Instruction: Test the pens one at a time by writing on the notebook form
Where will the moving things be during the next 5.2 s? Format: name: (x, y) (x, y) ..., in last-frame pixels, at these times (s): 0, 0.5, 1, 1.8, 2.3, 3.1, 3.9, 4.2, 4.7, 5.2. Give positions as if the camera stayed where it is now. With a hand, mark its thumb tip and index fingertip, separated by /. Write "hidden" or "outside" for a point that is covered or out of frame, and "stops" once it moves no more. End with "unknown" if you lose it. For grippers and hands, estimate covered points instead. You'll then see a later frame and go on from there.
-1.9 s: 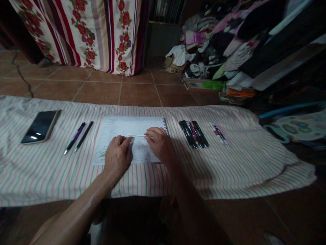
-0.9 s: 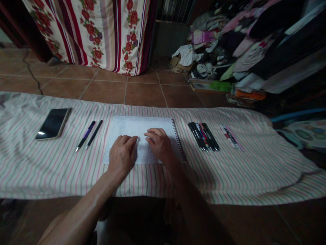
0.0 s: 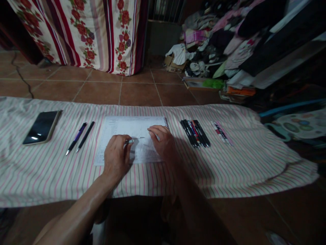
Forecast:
light blue pen barrel: (130, 142) (126, 141) (124, 138) (116, 142) (109, 141) (110, 137) (113, 135) (120, 134) (129, 137) (132, 138)
thin white ink refill: (141, 137) (141, 137) (141, 137) (141, 137) (130, 137) (130, 136) (131, 133) (135, 132) (144, 132) (150, 134)
left hand: (130, 143)/(132, 141) (128, 142)/(125, 139) (127, 142)/(124, 137) (117, 143)/(123, 137) (110, 142)/(117, 132) (110, 139)/(115, 129) (113, 137)/(118, 131) (118, 139)/(121, 132) (125, 142)/(128, 135) (129, 143)/(131, 136)
right hand: (151, 132)/(146, 130) (156, 131)/(151, 128) (165, 131)/(164, 125) (154, 133)/(150, 131) (143, 135)/(140, 135) (141, 137)/(138, 137) (143, 135)/(140, 136) (147, 133)/(146, 133) (156, 133)/(155, 132) (163, 134)/(161, 133)

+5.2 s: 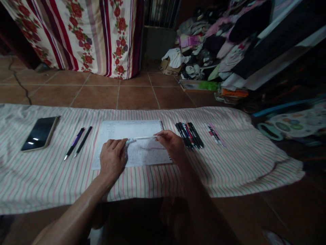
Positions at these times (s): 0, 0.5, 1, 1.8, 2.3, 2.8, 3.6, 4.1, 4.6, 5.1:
light blue pen barrel: (128, 142) (127, 141) (128, 142) (132, 145) (133, 147) (132, 146) (127, 147) stops
thin white ink refill: (145, 137) (143, 138) (143, 139) (138, 143) (136, 145) (135, 145) (131, 145) stops
left hand: (125, 147)/(128, 140) (124, 147)/(128, 140) (124, 148)/(127, 141) (129, 150)/(131, 144) (133, 151)/(134, 144) (132, 150)/(134, 143) (129, 147)/(129, 146) (132, 148)/(131, 147) (131, 148)/(130, 147) (129, 147)/(128, 147)
right hand: (158, 137)/(156, 136) (156, 139)/(155, 137) (155, 139)/(155, 138) (143, 143)/(141, 141) (139, 145)/(138, 144) (137, 146)/(135, 146) (155, 145)/(153, 143) (156, 152)/(153, 149) (144, 148)/(142, 147) (143, 148)/(141, 148)

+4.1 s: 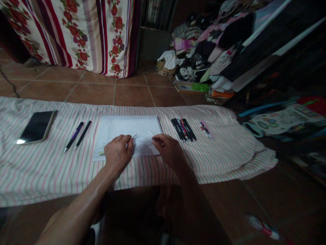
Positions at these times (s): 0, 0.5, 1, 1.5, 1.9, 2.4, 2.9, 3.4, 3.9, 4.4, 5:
thin white ink refill: (134, 136) (135, 136) (133, 136) (133, 136) (134, 136) (135, 136) (137, 137) (139, 138) stops
right hand: (155, 142)/(152, 141) (144, 140)/(141, 140) (142, 141)/(140, 141) (144, 138)/(142, 139) (145, 135)/(144, 134) (145, 135)/(143, 133) (144, 137)/(141, 135) (145, 138)/(142, 136) (145, 139)/(141, 137) (144, 139)/(141, 137) (142, 141)/(140, 140)

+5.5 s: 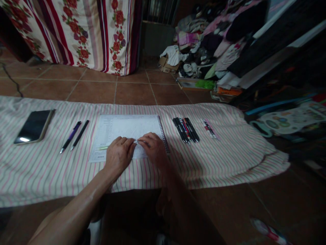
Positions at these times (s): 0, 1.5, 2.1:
light blue pen barrel: (134, 142) (109, 139) (115, 136)
thin white ink refill: (137, 142) (144, 132) (143, 131)
left hand: (135, 144)/(134, 142) (112, 141)/(110, 131) (117, 137)/(117, 133)
right hand: (139, 141)/(137, 141) (154, 134)/(152, 134) (154, 134)/(152, 134)

